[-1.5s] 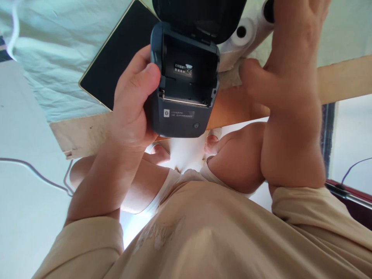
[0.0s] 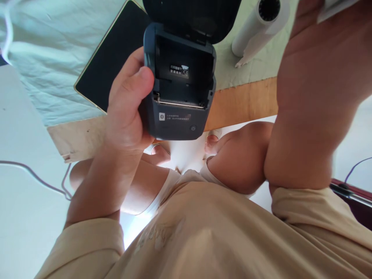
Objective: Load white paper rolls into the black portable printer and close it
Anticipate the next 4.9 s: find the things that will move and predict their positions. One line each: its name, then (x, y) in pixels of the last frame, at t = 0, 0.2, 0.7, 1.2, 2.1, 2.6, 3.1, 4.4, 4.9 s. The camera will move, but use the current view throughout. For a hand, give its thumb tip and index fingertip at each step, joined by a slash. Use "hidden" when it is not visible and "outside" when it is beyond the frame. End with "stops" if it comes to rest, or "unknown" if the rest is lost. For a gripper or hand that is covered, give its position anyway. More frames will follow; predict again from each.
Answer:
black portable printer: (181, 79) (182, 79) (175, 98) (175, 91) (173, 59) (175, 63) (178, 70) (178, 78) (177, 82)
white paper roll with narrow core: hidden hidden hidden (191, 57) (170, 88) (176, 95) (184, 98) (181, 122) (179, 127)
left hand: (149, 61)/(166, 54) (144, 60)/(165, 53) (144, 61)/(162, 76) (142, 59)/(173, 55) (151, 65)/(153, 84) (175, 92)/(169, 68) (166, 136)/(149, 32) unknown

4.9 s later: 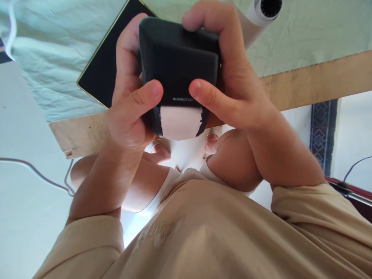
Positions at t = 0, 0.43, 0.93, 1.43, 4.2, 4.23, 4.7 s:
black portable printer: (180, 76) (180, 76) (181, 75) (180, 71) (188, 79) stops
white paper roll with narrow core: (181, 122) (180, 122) (181, 121) (183, 116) (347, 3) (347, 3) (318, 2)
left hand: (148, 101)/(145, 20) (148, 99)/(150, 26) (149, 109)/(146, 25) (134, 51)/(166, 45) (162, 69)/(175, 44) stops
right hand: (201, 93)/(184, 23) (199, 98)/(181, 30) (198, 95)/(182, 29) (203, 81)/(187, 21) outside outside (299, 4)/outside

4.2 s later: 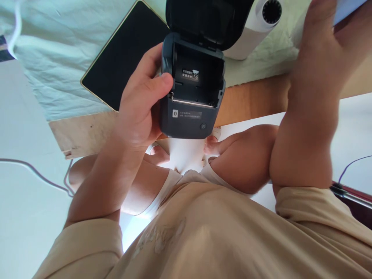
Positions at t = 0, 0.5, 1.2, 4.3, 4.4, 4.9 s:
black portable printer: (194, 79) (192, 78) (194, 79) (192, 80) (192, 80) (192, 86)
white paper roll with narrow core: (340, 12) (313, 11) hidden hidden hidden hidden
white paper roll with wide core: (256, 28) (256, 28) (254, 34) hidden hidden (217, 52)
right hand: outside (297, 13)/outside (249, 57)/(245, 16) unknown

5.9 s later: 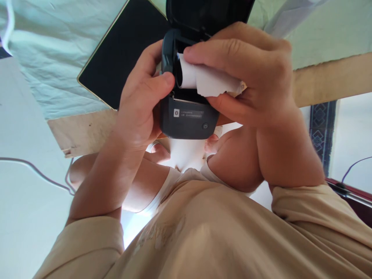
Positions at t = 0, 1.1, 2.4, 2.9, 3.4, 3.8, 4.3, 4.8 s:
black portable printer: (192, 90) (194, 85) (192, 64) (194, 65) (197, 74) (195, 79) (196, 82) (196, 82)
white paper roll with wide core: (206, 76) (210, 62) (192, 84) (198, 91) (198, 108) (198, 119) (197, 123) (196, 122)
left hand: (173, 69)/(180, 44) (172, 69)/(181, 45) (190, 95)/(182, 49) (191, 104)/(184, 49) (190, 107)/(179, 37) (180, 100)/(175, 39) (170, 121)/(177, 38) (180, 103)/(179, 41)
right hand: (214, 93)/(185, 56) (219, 79)/(208, 60) (203, 115)/(193, 105) (200, 122)/(197, 84) outside/(219, 18) (216, 89)/(193, 34) (209, 99)/(195, 25) (211, 95)/(198, 10)

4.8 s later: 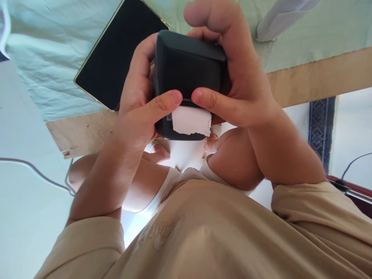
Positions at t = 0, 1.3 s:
black portable printer: (189, 81) (188, 71)
left hand: (174, 103)/(173, 41) (133, 50)/(166, 8)
right hand: (204, 93)/(188, 10) (208, 82)/(197, 15)

